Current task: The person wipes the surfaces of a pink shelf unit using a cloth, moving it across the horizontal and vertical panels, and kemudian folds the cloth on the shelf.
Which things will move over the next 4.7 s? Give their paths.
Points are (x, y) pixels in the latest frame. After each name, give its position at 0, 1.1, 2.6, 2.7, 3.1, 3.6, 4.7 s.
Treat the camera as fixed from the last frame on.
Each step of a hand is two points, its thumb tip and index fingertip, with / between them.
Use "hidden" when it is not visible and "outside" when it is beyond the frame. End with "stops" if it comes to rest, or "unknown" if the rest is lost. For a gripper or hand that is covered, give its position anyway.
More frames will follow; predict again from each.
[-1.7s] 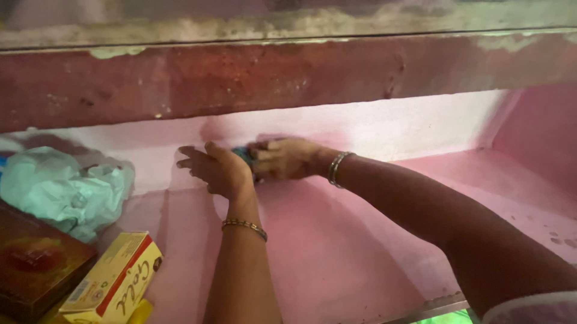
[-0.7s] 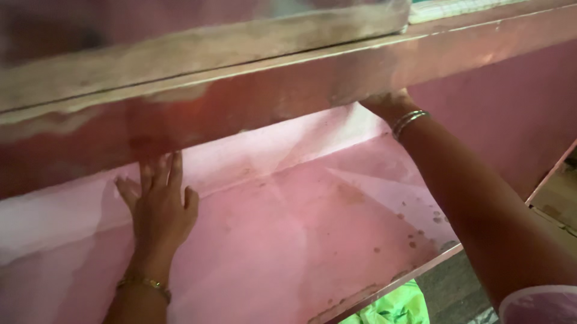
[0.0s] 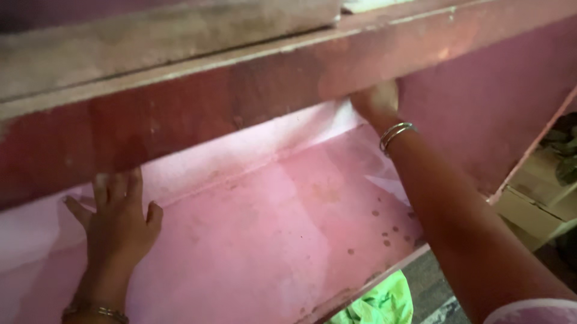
blue patterned cloth: hidden (204, 195) (330, 100) (381, 85) (189, 156) (346, 88) (360, 75)
left hand: (153, 204)/(133, 170) (152, 202)/(132, 153) (134, 208)/(123, 157) (137, 209)/(121, 158) (142, 211)/(124, 162) (149, 209)/(126, 158) (162, 209)/(118, 158)
right hand: (351, 91)/(365, 66) (209, 208)/(197, 182) (335, 91)/(341, 79) (333, 88)/(340, 76) (207, 182)/(199, 167) (334, 97)/(343, 81) (350, 85)/(356, 60)

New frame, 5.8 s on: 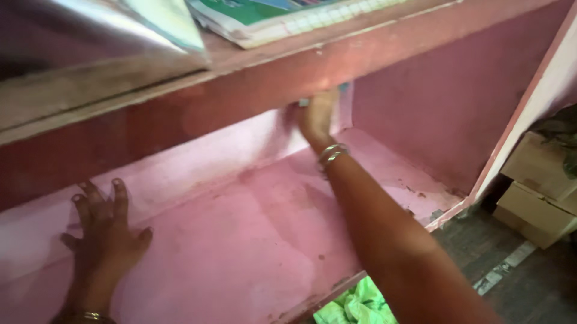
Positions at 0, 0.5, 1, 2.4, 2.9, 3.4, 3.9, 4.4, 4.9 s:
blue patterned cloth: (320, 95) hidden hidden (273, 186) (257, 207) (261, 206) (270, 194) (272, 192) (270, 188)
left hand: (153, 229)/(116, 179) (237, 202)/(199, 161) (227, 209)/(205, 163) (252, 206)/(249, 188) (202, 169)/(214, 168) (242, 219)/(243, 199) (230, 193)/(226, 171) (239, 216)/(245, 184) (217, 193)/(224, 171)
right hand: (297, 100)/(301, 85) (234, 152)/(225, 146) (348, 79)/(352, 67) (272, 168)/(269, 169) (306, 138)/(281, 140) (289, 199)/(273, 188) (319, 163)/(302, 144) (305, 187)/(279, 168) (321, 154)/(310, 134)

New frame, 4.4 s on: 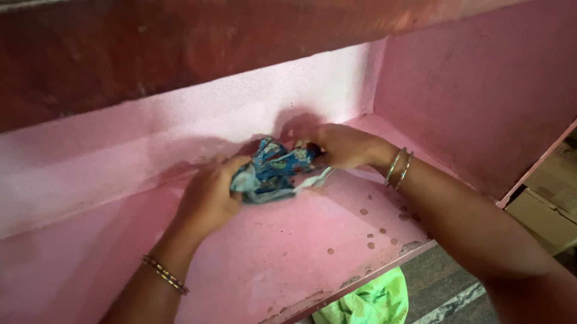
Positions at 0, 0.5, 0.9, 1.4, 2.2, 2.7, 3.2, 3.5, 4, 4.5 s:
blue patterned cloth: (275, 171) (273, 166) (280, 164) (325, 132) (408, 137) (352, 204) (324, 192) (358, 125) (332, 131) (246, 264)
left hand: (238, 194)/(246, 161) (216, 167)/(224, 145) (228, 180)/(230, 154) (222, 178)/(224, 153) (242, 172)/(248, 150) (301, 192)/(296, 170) (268, 182)/(262, 169) (268, 196)/(258, 179) (273, 202)/(260, 184) (207, 141)/(208, 140)
right hand: (310, 168)/(284, 146) (331, 134)/(320, 111) (258, 206)/(236, 179) (319, 146)/(314, 137) (386, 157)/(400, 144) (331, 230)/(340, 214) (330, 210)/(326, 196) (354, 130)/(357, 122) (325, 139)/(323, 134) (242, 286)/(238, 266)

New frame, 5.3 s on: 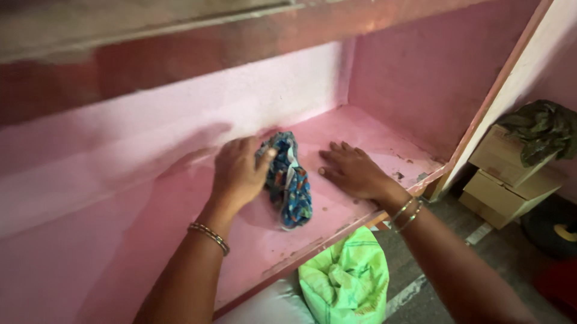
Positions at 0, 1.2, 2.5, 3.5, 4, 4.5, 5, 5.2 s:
blue patterned cloth: (287, 178) (156, 223) (215, 191) (291, 210) (326, 182) (354, 185) (279, 235) (358, 181)
left hand: (272, 152)/(258, 142) (171, 195)/(154, 182) (246, 165)/(239, 149) (226, 191)/(210, 165) (227, 206)/(214, 178) (235, 200)/(219, 178) (239, 203)/(224, 179) (238, 203)/(224, 179)
right hand: (323, 172)/(323, 152) (326, 170)/(329, 150) (322, 170)/(325, 155) (320, 157)/(333, 144) (318, 196)/(320, 185) (329, 194)/(344, 186) (269, 242)/(273, 229) (364, 196)/(358, 186)

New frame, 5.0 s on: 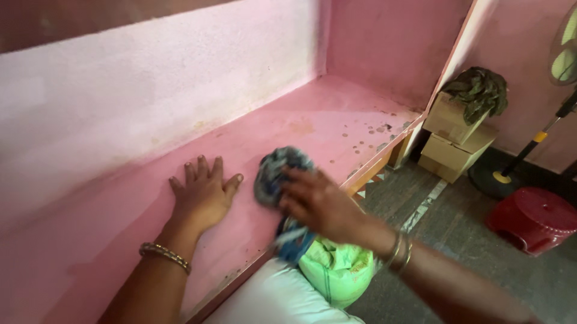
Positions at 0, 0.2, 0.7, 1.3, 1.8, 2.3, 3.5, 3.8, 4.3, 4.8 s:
blue patterned cloth: (287, 198) (347, 145) (369, 114) (318, 98) (221, 174) (279, 162) (287, 134) (309, 105) (224, 158) (240, 150)
left hand: (239, 176)/(218, 157) (238, 177)/(218, 157) (239, 182)/(215, 165) (239, 182)/(215, 163) (219, 151)/(188, 130) (218, 162)/(187, 145) (211, 177)/(180, 161) (195, 174)/(159, 167) (184, 169)/(161, 160) (204, 164)/(177, 140)
right hand: (282, 204)/(281, 193) (355, 158)/(348, 150) (364, 117)/(361, 115) (310, 106)/(313, 106) (217, 195)/(215, 190) (284, 174)/(274, 167) (288, 146)/(277, 136) (302, 116)/(305, 116) (230, 173)/(211, 162) (274, 166)/(243, 159)

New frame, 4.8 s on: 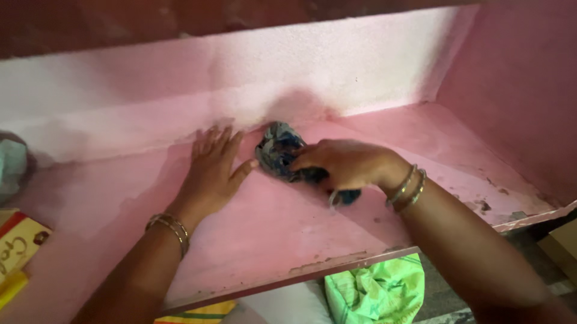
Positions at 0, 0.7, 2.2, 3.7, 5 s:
blue patterned cloth: (293, 160) (309, 144) (272, 188) (283, 184) (218, 153)
left hand: (255, 163)/(241, 131) (280, 149)/(297, 125) (249, 213)/(252, 197) (257, 204)/(269, 179) (195, 162)/(199, 155)
right hand: (321, 191)/(292, 172) (322, 147)/(307, 136) (311, 195)/(295, 189) (326, 181)/(307, 179) (235, 158)/(236, 149)

